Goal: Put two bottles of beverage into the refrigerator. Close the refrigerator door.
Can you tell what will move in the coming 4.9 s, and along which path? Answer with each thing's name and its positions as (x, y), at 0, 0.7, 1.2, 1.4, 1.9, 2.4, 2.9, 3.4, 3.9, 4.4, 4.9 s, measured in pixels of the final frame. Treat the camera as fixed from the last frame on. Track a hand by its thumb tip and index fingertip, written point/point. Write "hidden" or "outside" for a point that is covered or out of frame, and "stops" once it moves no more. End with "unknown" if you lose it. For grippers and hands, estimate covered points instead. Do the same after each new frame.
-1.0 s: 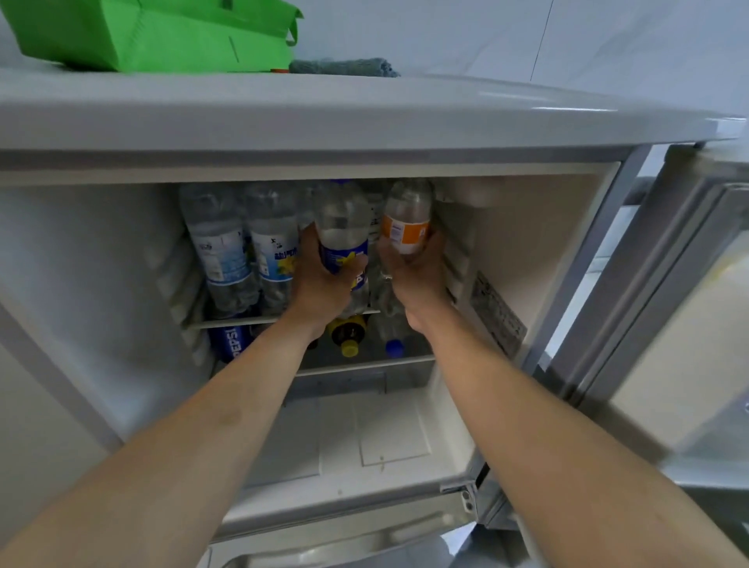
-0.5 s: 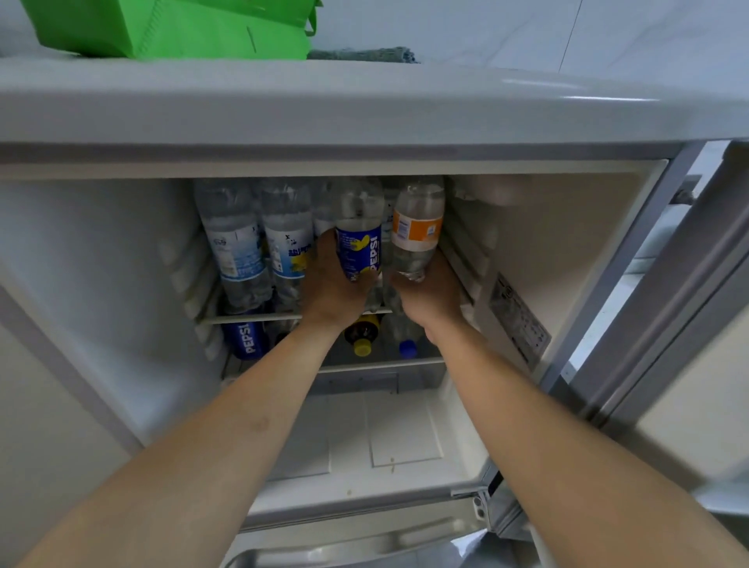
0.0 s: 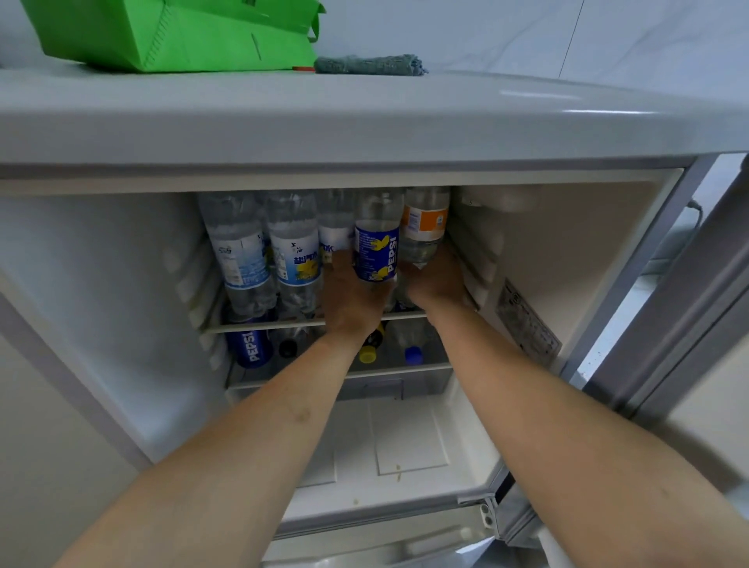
silver upper refrigerator door: (702, 369) (702, 369) (702, 369) (702, 369) (702, 369) (702, 369) outside outside outside outside (356, 392)
left hand: (394, 273)/(358, 249) (377, 279)/(363, 264) (346, 373)/(341, 355) (346, 434)/(340, 422) outside outside outside outside unknown
right hand: (397, 254)/(408, 247) (411, 258)/(423, 250) (402, 340)/(409, 328) (412, 430)/(414, 423) outside outside outside outside unknown

